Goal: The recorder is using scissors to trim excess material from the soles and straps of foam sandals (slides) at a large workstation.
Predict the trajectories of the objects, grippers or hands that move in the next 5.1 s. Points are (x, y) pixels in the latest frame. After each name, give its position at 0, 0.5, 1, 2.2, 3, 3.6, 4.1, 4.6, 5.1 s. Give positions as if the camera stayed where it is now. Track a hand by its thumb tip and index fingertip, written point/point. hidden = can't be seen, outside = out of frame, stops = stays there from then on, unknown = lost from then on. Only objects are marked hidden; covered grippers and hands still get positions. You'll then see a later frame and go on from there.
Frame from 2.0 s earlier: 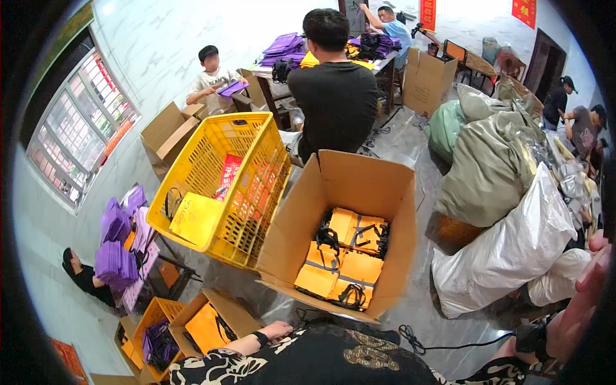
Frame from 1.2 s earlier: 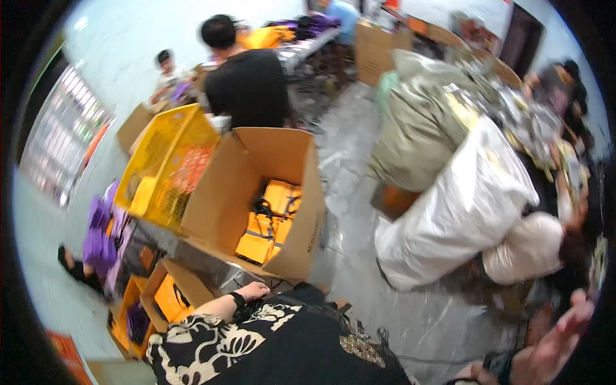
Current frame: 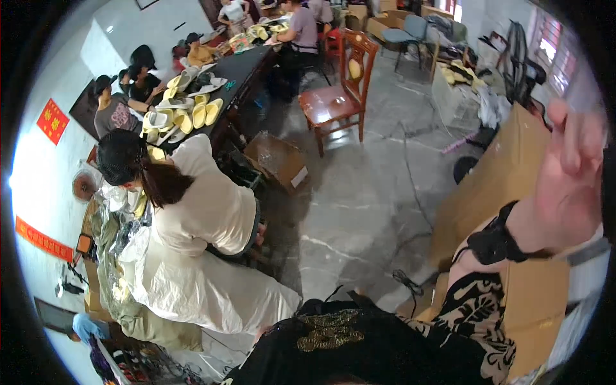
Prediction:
teal-handled scissors: hidden (233, 84) (233, 84) (233, 84) (235, 88) (240, 55) (232, 46) (244, 62) (256, 69)
yellow foam slide: hidden hidden hidden (182, 67) (180, 72) (174, 88) (211, 52) (222, 68) (225, 72)
yellow foam slide: hidden hidden hidden (174, 83) (174, 83) (174, 94) (199, 67) (228, 71) (228, 71)
left hand: (266, 318)/(267, 316) (277, 274)/(277, 278) (282, 165)/(282, 169) (256, 148)/(259, 151) (178, 88)/(170, 91) (177, 98)/(167, 101) (208, 66)/(206, 69) (230, 79)/(225, 82) (233, 80)/(230, 84)
right hand: (598, 188)/(596, 152) (435, 44)/(432, 33) (352, 48)/(350, 46) (221, 59)/(219, 59) (237, 86)/(233, 88) (240, 51)/(239, 58) (235, 40)/(229, 50) (243, 60)/(241, 66) (255, 65)/(254, 72)

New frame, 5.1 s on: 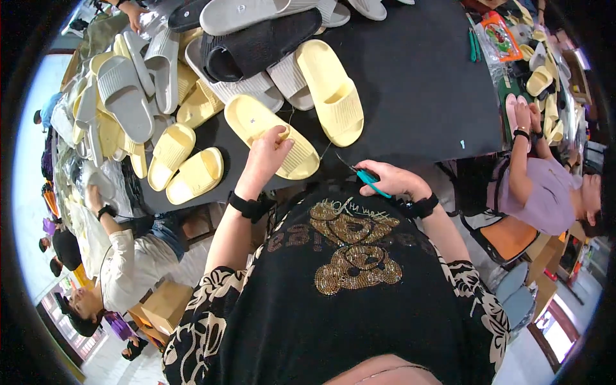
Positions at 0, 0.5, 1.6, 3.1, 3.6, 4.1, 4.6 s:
teal-handled scissors: (366, 177) (355, 176) (348, 154) (361, 115) (353, 121) (405, 133) (421, 151)
yellow foam slide: (272, 137) (270, 146) (283, 153) (277, 144) (270, 145) (298, 166) (329, 134)
yellow foam slide: (330, 92) (330, 92) (330, 92) (348, 102) (332, 108) (382, 107) (404, 120)
left hand: (290, 141)/(283, 129) (290, 147)/(286, 139) (286, 134)/(284, 134) (223, 180)/(225, 185) (281, 162)/(273, 150) (322, 172)/(307, 157) (313, 155)/(313, 148)
right hand: (361, 193)/(359, 168) (348, 190)/(348, 167) (336, 161)/(339, 135) (358, 125)/(355, 102) (353, 128)/(343, 107) (406, 140)/(398, 117) (426, 161)/(416, 137)

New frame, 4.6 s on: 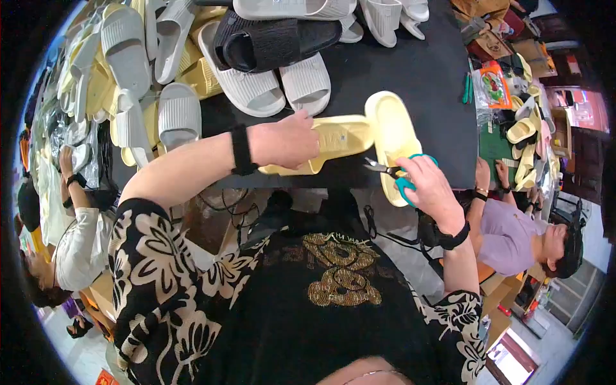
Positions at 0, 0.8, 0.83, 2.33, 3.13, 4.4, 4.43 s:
teal-handled scissors: (402, 176) (365, 182) (365, 180) (373, 121) (393, 147) (353, 165) (353, 164)
yellow foam slide: (322, 142) (303, 140) (302, 140) (495, 159) stops
yellow foam slide: (396, 144) (343, 154) (343, 153) (515, 163) stops
light gray foam slide: (294, 8) (294, 8) (294, 8) outside (310, 147) (302, 149) (302, 149)
left hand: (299, 161)/(300, 154) (275, 127)/(278, 121) (275, 125)/(279, 120) outside (268, 124)/(272, 110) (312, 127)/(313, 128) (312, 127)/(313, 128)
right hand: (406, 186)/(402, 162) (374, 183)/(360, 176) (375, 183)/(360, 175) (360, 123)/(359, 103) (385, 144)/(381, 127) (342, 164)/(348, 147) (341, 164)/(346, 147)

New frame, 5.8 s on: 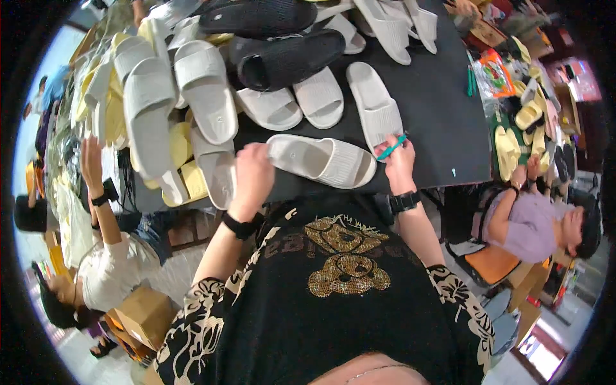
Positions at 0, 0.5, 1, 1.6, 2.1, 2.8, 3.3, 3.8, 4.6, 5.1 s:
teal-handled scissors: (390, 148) (425, 155) (474, 138) (412, 130) (400, 138) (453, 149) (363, 146) (338, 126) (340, 134) (312, 105)
light gray foam slide: (322, 160) (330, 162) (340, 160) (328, 147) (323, 148) (441, 123) stops
light gray foam slide: (375, 108) (395, 103) (423, 111) (377, 135) (368, 140) (430, 93) stops
light gray foam slide: (149, 116) (149, 116) (149, 116) (149, 116) (149, 116) (149, 116) (161, 131) (146, 79) (232, 96) (236, 102)
left hand: (270, 161)/(269, 146) (340, 178)/(344, 172) (349, 162)/(347, 159) (298, 152)/(290, 148) (293, 147)/(293, 142) (211, 126)/(200, 117) (173, 146)/(163, 150) (157, 107)/(150, 108) (221, 122)/(217, 121) (227, 129)/(222, 127)
right hand: (390, 136)/(396, 135) (426, 141)/(429, 137) (463, 134)/(473, 119) (404, 133)/(409, 118) (391, 142)/(396, 126) (446, 143)/(456, 140) (351, 143)/(355, 125) (324, 129)/(324, 113) (328, 130)/(324, 120) (300, 104)/(298, 100)

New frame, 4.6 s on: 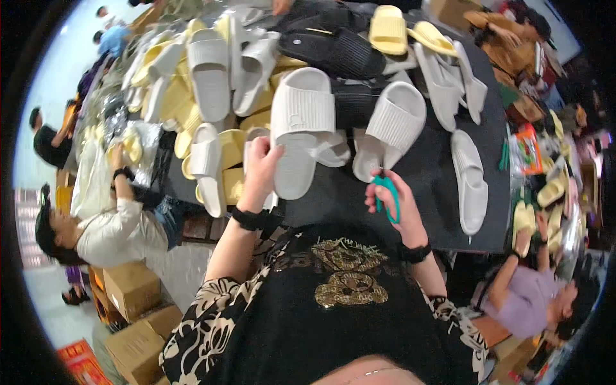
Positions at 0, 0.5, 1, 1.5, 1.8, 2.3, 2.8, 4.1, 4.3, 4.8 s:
teal-handled scissors: (385, 191) (368, 159) (374, 143) (412, 138) (430, 131) (427, 130) (422, 172) (443, 200) (443, 209) (400, 207)
light gray foam slide: (301, 130) (305, 137) (307, 137) (287, 128) (299, 136) (302, 135) (284, 121) (405, 108) (442, 136) (441, 147)
light gray foam slide: (390, 130) (390, 130) (390, 130) (402, 151) (403, 156) (400, 158) (368, 141) (423, 164) (437, 175) (425, 181)
left hand: (280, 147)/(276, 145) (285, 156)/(280, 152) (283, 161)/(278, 154) (272, 153)/(271, 148) (296, 161)/(295, 153) (305, 160)/(299, 153) (301, 153)/(289, 143) (310, 175)/(303, 170) (270, 180)/(261, 177) (238, 178)/(210, 178)
right hand: (376, 186)/(374, 175) (359, 156)/(356, 150) (363, 136)/(359, 135) (400, 132)/(413, 118) (418, 133)/(432, 116) (418, 131)/(424, 121) (422, 154)/(418, 159) (437, 198)/(449, 186) (450, 198)/(447, 193) (395, 193)/(400, 184)

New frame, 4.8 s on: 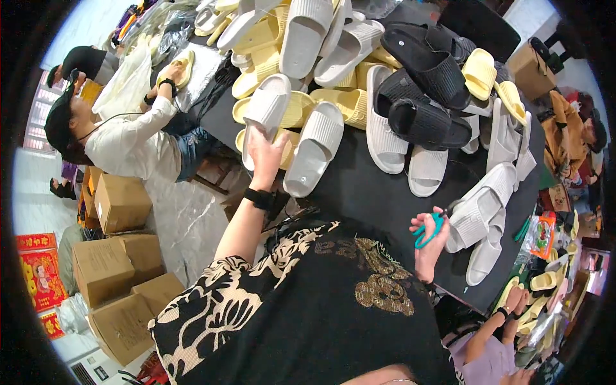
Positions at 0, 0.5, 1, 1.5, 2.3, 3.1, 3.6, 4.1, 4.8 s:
teal-handled scissors: (428, 229) (415, 207) (379, 178) (381, 169) (405, 185) (451, 219) (470, 254) (458, 257) (461, 254)
light gray foam slide: (266, 116) (284, 120) (300, 102) (314, 110) (374, 134) (386, 160) (392, 168) (420, 129) (473, 153)
light gray foam slide: (314, 148) (314, 148) (343, 137) (343, 153) (375, 182) (414, 207) (433, 224) (432, 211) (468, 205)
left hand: (288, 137)/(259, 124) (300, 136)/(299, 128) (300, 141)/(308, 124) (308, 153)/(321, 137) (359, 165)/(368, 160) (323, 155)/(325, 154) (369, 149)/(368, 141) (392, 157)/(382, 151) (413, 194)/(415, 177)
right hand: (430, 214)/(435, 208) (406, 200)/(409, 189) (374, 178)/(358, 169) (379, 164)/(359, 162) (392, 180)/(406, 169) (444, 212)/(456, 205) (469, 241)/(475, 237) (463, 244)/(463, 240) (474, 241)/(472, 240)

